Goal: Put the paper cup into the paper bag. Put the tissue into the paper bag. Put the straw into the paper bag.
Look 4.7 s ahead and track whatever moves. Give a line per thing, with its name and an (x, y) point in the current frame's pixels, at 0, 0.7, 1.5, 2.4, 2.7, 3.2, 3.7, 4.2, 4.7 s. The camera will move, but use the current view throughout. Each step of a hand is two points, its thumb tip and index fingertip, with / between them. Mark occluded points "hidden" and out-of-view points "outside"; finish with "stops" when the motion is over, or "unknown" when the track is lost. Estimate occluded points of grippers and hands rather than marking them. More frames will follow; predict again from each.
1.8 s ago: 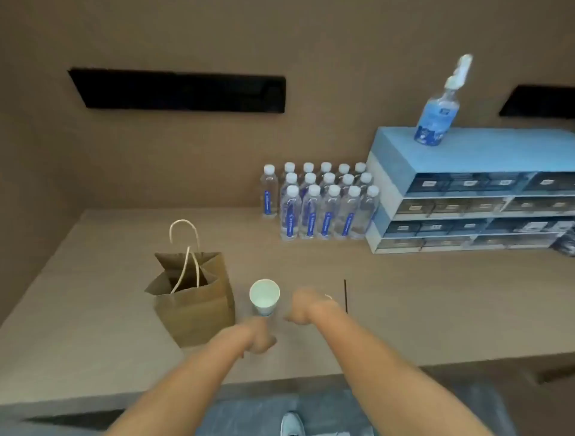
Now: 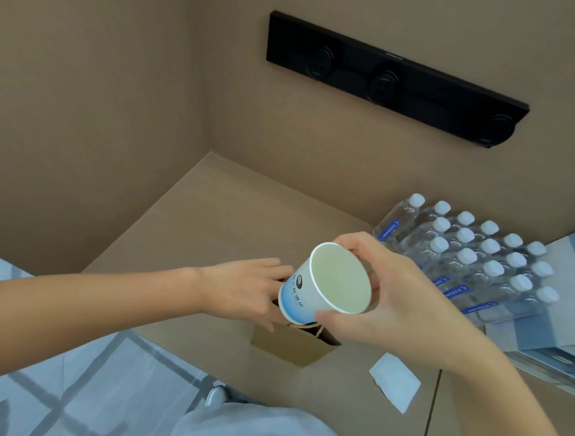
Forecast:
white and blue paper cup: (325, 286) (298, 296) (286, 309) (283, 318) stops
white tissue: (394, 381) (394, 381) (394, 381) (394, 381) (379, 370) (353, 274) (293, 305) (295, 321) (306, 320)
left hand: (272, 338)/(293, 315) (273, 316)/(264, 308) (274, 321)/(268, 312) (243, 310)/(243, 291) (254, 316)/(244, 283) stops
right hand: (319, 321)/(325, 258) (295, 321)/(312, 290) (291, 309)/(293, 309) (401, 364)/(408, 345) (383, 389)/(386, 373) (355, 290)/(352, 275) (310, 308)/(314, 310) (316, 317)/(316, 324) (416, 402)/(435, 418)

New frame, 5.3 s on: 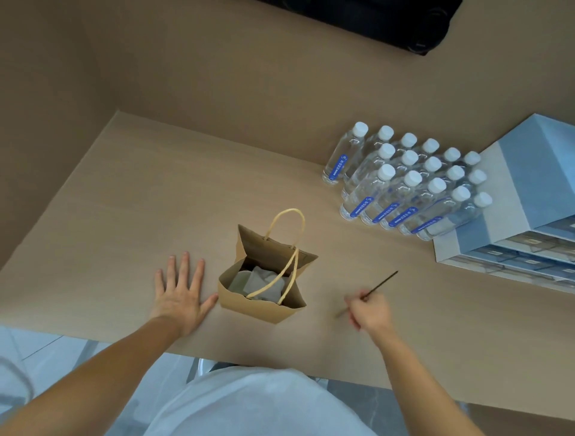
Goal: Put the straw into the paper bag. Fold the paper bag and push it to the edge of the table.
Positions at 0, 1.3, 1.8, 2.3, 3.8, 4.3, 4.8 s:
left hand: (215, 289)/(196, 257) (217, 289)/(197, 256) (215, 288)/(197, 257) (203, 291)/(214, 268) (240, 271)/(245, 264) (244, 264)/(247, 262) (243, 260)/(245, 257)
right hand: (352, 303)/(352, 311) (286, 253)/(288, 257) (275, 253)/(276, 263) (341, 311)/(332, 286) (264, 274)/(266, 268) (271, 269)/(273, 267) (273, 266)/(277, 266)

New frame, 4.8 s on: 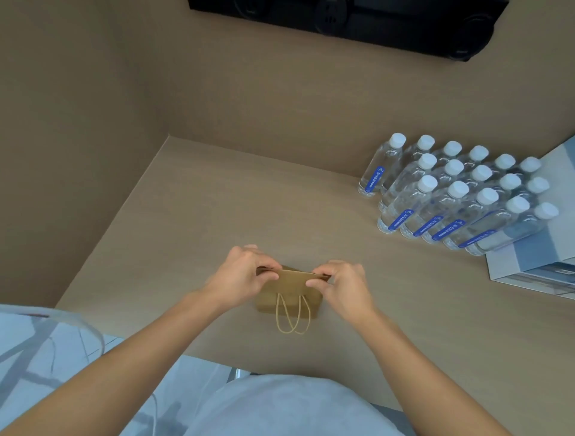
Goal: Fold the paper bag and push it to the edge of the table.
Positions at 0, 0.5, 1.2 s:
brown paper bag: (290, 292) (301, 257) (330, 176)
left hand: (277, 274)/(279, 271) (283, 232)/(293, 226) (308, 157)/(313, 157)
right hand: (307, 280)/(311, 281) (311, 245)/(313, 246) (358, 163)/(351, 159)

